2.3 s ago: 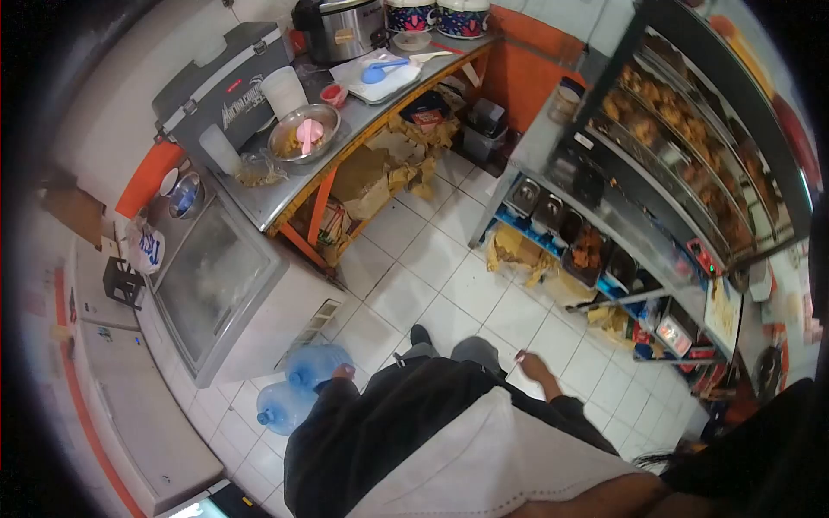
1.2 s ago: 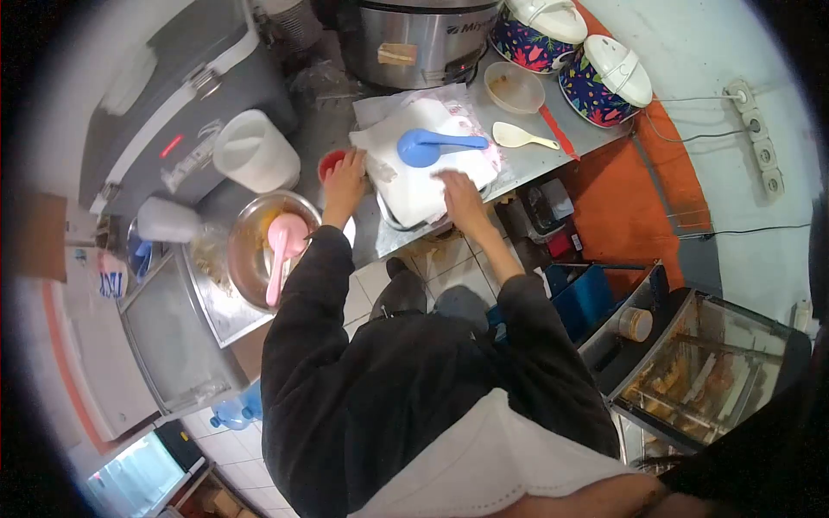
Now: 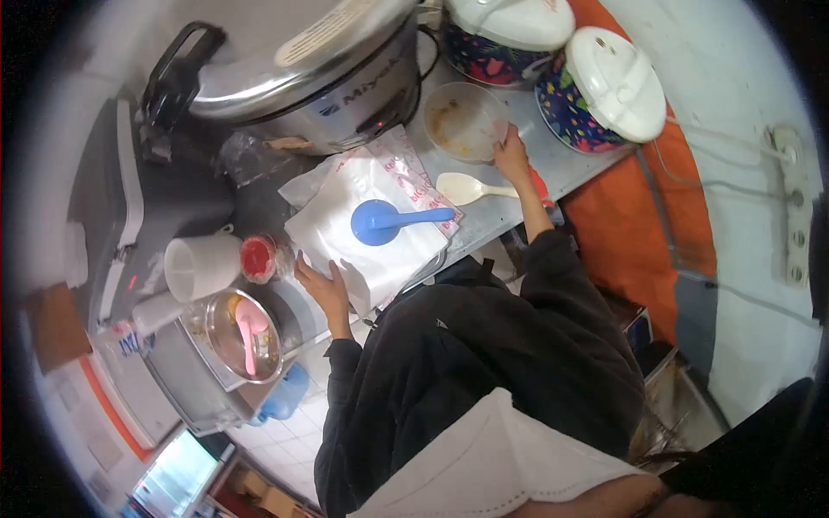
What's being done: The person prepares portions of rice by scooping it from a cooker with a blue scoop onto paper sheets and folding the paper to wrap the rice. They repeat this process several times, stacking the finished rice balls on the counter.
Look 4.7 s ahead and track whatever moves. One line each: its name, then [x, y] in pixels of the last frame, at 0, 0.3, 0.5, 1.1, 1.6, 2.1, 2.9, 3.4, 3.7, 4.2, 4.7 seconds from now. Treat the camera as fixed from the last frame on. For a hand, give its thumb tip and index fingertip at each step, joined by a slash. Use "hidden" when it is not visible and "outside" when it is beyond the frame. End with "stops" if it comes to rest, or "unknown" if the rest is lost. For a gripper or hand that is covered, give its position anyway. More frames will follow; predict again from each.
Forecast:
blue rice scoop: [389, 220] [389, 220] [389, 220] [389, 220] [389, 220] [402, 194] [465, 125] stops
translucent plastic bowl: [466, 123] [511, 179] [511, 314] [501, 452] [490, 463] hidden hidden hidden hidden hidden hidden
stack of printed wrapping papers: [360, 237] [360, 237] [360, 237] [360, 237] [360, 237] [360, 237] [347, 229] [347, 235] [352, 233] [350, 232] [334, 255]
plastic pack of wrapping papers: [395, 162] [395, 162] [395, 162] [395, 162] [395, 162] [395, 162] [395, 162] [395, 162] [409, 193] [403, 182] [391, 192]
left hand: [329, 260]/[301, 249] [343, 237]/[328, 217] [382, 250]/[382, 229] [439, 316]/[449, 316] [335, 282]/[337, 283] [313, 282]/[315, 276] [388, 217]/[377, 214] [382, 216]/[376, 213] [394, 217]/[382, 212] [387, 212]/[379, 213] [329, 255]/[318, 250]
right hand: [496, 141]/[505, 122] [540, 207]/[554, 191] [538, 333]/[552, 322] [487, 469]/[493, 470] [523, 377]/[541, 375] [440, 203]/[442, 188] [416, 205]/[422, 191] [397, 228]/[401, 220] [424, 210]/[428, 209] [402, 235]/[398, 222] [408, 173]/[410, 146]

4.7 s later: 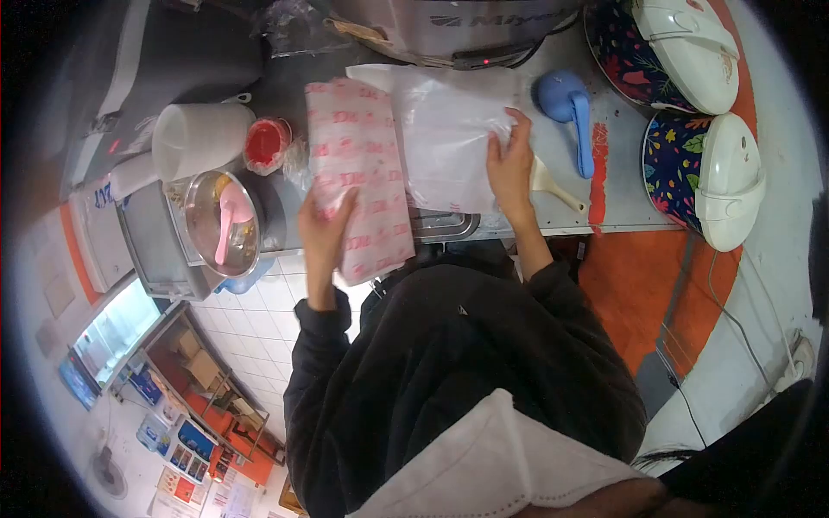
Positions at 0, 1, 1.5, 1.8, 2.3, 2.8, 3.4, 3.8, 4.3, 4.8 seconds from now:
stack of printed wrapping papers: [358, 179] [225, 255] [206, 252] [378, 175] [408, 164] [440, 173] [410, 205] [399, 167] [397, 170] [415, 173]
plastic pack of wrapping papers: [456, 140] [403, 180] [400, 165] [323, 156] [323, 155] [350, 186] [337, 244] hidden hidden hidden
metal tray: [444, 221] [444, 221] [444, 221] [444, 221] [444, 221] [444, 221] [444, 221] [444, 221] [444, 221] [399, 89]
cream rice paddle: [552, 185] [552, 185] [552, 185] [552, 185] [552, 185] [552, 185] [552, 185] [552, 185] [552, 185] [538, 168]
left hand: [355, 189]/[342, 174] [212, 249]/[193, 236] [268, 251]/[245, 229] [451, 180]/[451, 176] [458, 203]/[453, 192] [355, 150]/[348, 137] [355, 202]/[350, 191] [354, 179]/[337, 169] [320, 141]/[311, 134] [355, 153]/[339, 139]
right hand: [487, 131]/[507, 105] [476, 203]/[483, 186] [436, 199]/[461, 201] [436, 215]/[464, 207] [476, 169]/[480, 159] [488, 192]/[502, 169] [468, 179]/[468, 159] [459, 150]/[481, 126] [458, 169]/[470, 159] [564, 180]/[560, 161]

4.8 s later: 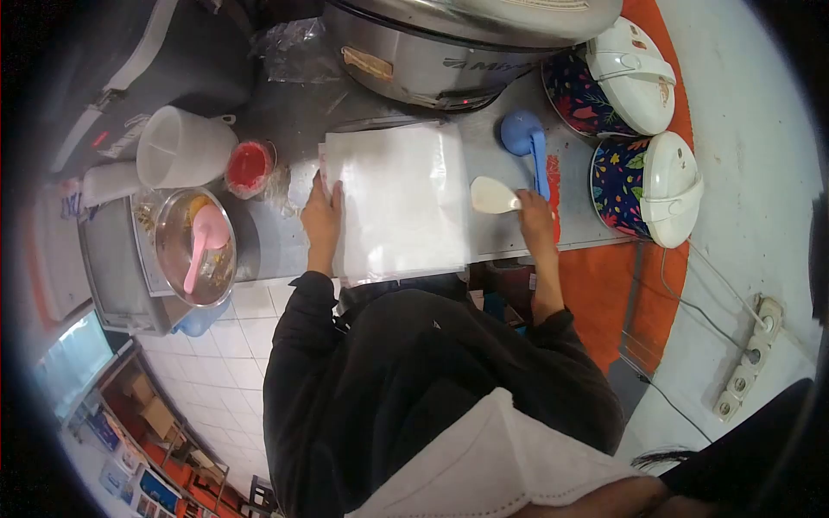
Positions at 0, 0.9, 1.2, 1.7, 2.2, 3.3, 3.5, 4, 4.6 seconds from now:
stack of printed wrapping papers: [395, 201] [450, 193] stops
cream rice paddle: [500, 197] [483, 169] stops
white lidded pitcher: [185, 148] [185, 148] [185, 148] [191, 148] [114, 123] [51, 223] [42, 203] [70, 169] [69, 167]
square translucent container: [111, 183] [111, 183] [111, 183] [111, 183] [111, 176] [73, 275] [63, 256] [66, 206] [66, 206]
left hand: [338, 181]/[322, 168] [199, 253]/[181, 250] [143, 290]/[132, 283] [134, 238]/[109, 230] [130, 179]/[106, 187] [89, 274]/[79, 276] [78, 250]/[65, 260] [83, 202]/[68, 210] [117, 239]/[107, 230]
right hand: [524, 206]/[519, 189] [356, 170]/[351, 147] [167, 208]/[148, 170] [183, 209]/[177, 194] [81, 239]/[69, 193] [54, 251]/[43, 238] [45, 220]/[39, 205] [64, 181]/[59, 167] [139, 248]/[134, 223]

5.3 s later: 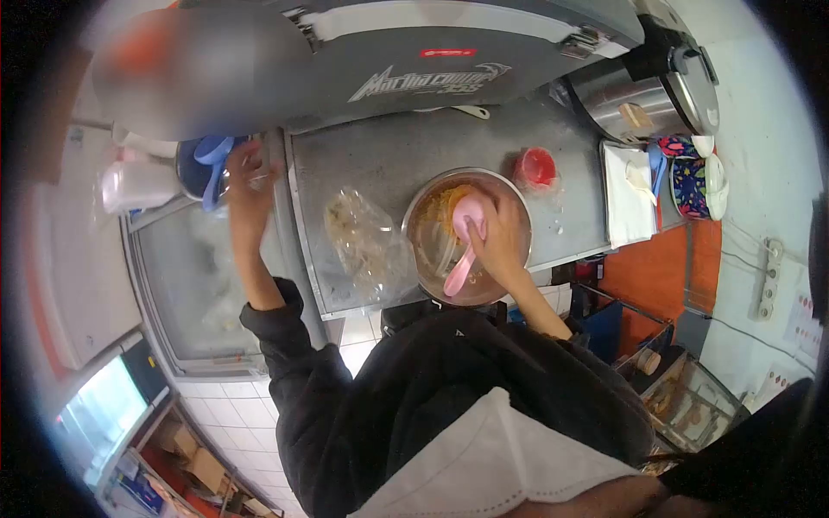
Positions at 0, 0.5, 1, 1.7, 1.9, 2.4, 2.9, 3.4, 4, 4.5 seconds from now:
steel mixing bowl: [466, 237] [466, 236] [474, 234] [474, 234] [474, 234] [474, 234] [474, 234] [474, 234] [466, 238] [394, 295]
pink scoop: [468, 229] [472, 228] [478, 228] [478, 228] [478, 228] [478, 228] [478, 228] [478, 228] [462, 229] [385, 286]
plastic bag with food crumbs: [365, 242] [383, 274] [128, 115] [150, 99] [159, 94] [190, 77] [190, 77] [190, 77] hidden hidden
red cup with plastic liner: [535, 168] [535, 168] [536, 167] [387, 202] [285, 197] [185, 154] stops
long cream rice paddle: [460, 110] [460, 110] [460, 110] [462, 109] [445, 121] [386, 149] [281, 136] [236, 157] stops
crumpled clear plastic sheet: [560, 97] [560, 97] [560, 97] [560, 97] [560, 97] [560, 97] [560, 97] [560, 97] [560, 97] [521, 96]
left hand: [281, 171]/[265, 151] [383, 260]/[369, 244] [151, 121]/[142, 113] [362, 197]/[360, 165] [259, 206]/[246, 185] [178, 156]/[169, 153] [203, 257]/[196, 245] [321, 254]/[326, 243] [412, 251]/[394, 226] [395, 358]/[367, 358]
right hand: [467, 219]/[470, 197] [531, 214]/[533, 206] [552, 158]/[555, 146] [472, 118]/[477, 106] [460, 130]/[466, 117] [432, 163]/[428, 160] [337, 154]/[334, 145] [272, 221]/[265, 186] [565, 167]/[577, 150] [530, 107]/[530, 86]

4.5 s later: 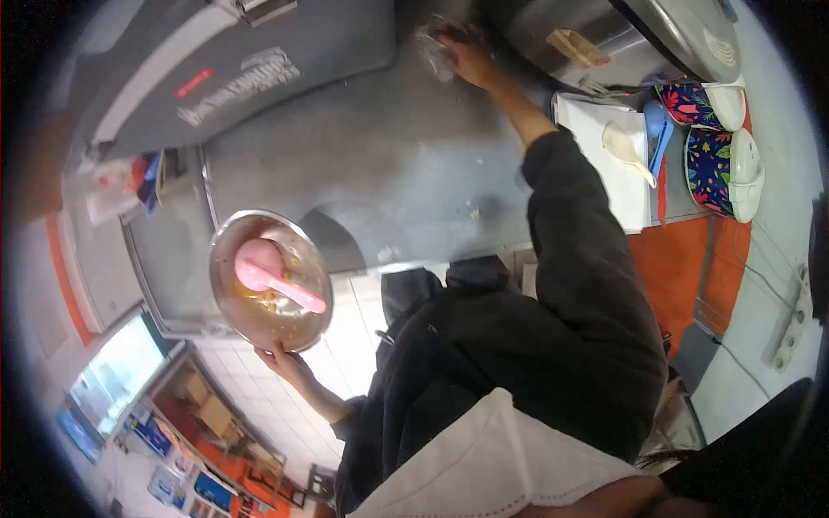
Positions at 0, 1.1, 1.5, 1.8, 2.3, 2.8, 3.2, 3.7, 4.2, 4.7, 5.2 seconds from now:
steel mixing bowl: [271, 281] [287, 393] [300, 409] [297, 426] [278, 405] [241, 337] [317, 218] [216, 241] [189, 312] [184, 300] [184, 300]
pink scoop: [268, 272] [282, 386] [294, 404] [290, 423] [269, 401] [231, 334] [310, 214] [210, 243] [193, 318] [190, 303] [190, 303]
crumpled clear plastic sheet: [438, 47] [284, 282] [301, 314] [293, 216] [297, 123] [350, 351] [471, 295] [531, 301] [564, 320] [614, 263] hidden
left hand: [274, 337]/[257, 333] [307, 432]/[295, 432] [319, 448]/[308, 449] [320, 462]/[313, 465] [297, 447]/[295, 451] [246, 398]/[233, 393] [277, 294]/[263, 286] [226, 296]/[216, 303] [247, 327]/[227, 331] [344, 321]/[314, 322] [396, 242]/[365, 237]
right hand: [444, 59]/[440, 32] [352, 305]/[333, 287] [344, 315]/[324, 313] [337, 287]/[312, 269] [330, 140]/[322, 115] [341, 333]/[337, 335] [478, 300]/[479, 285] [544, 301]/[537, 300] [574, 331]/[568, 329] [625, 278]/[631, 280] [597, 211]/[597, 209]

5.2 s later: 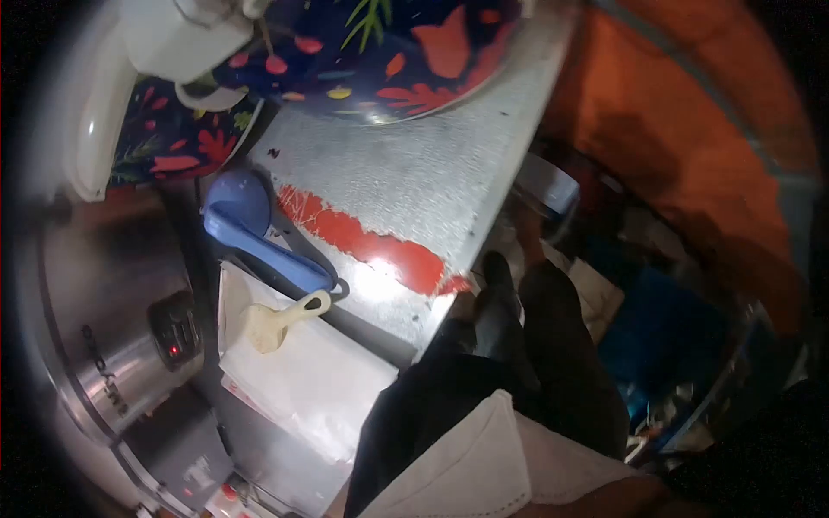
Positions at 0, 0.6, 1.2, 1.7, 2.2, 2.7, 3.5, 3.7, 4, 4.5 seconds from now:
blue rice scoop: [253, 228] [253, 228] [253, 228] [253, 228] [253, 228] [253, 228] [239, 222] [243, 256] [249, 276] [55, 305]
stack of printed wrapping papers: [304, 372] [304, 372] [304, 372] [304, 372] [283, 378] [296, 375] [288, 376] stops
metal tray: hidden hidden hidden hidden [267, 391] [282, 402] [227, 326] stops
cream rice paddle: [276, 321] [276, 321] [276, 321] [276, 321] [276, 321] [290, 323] [80, 77] stops
left hand: [303, 492]/[294, 494] [119, 468]/[111, 455] unknown
right hand: [512, 207]/[513, 200] [500, 290]/[490, 284] [114, 450]/[94, 463] unknown

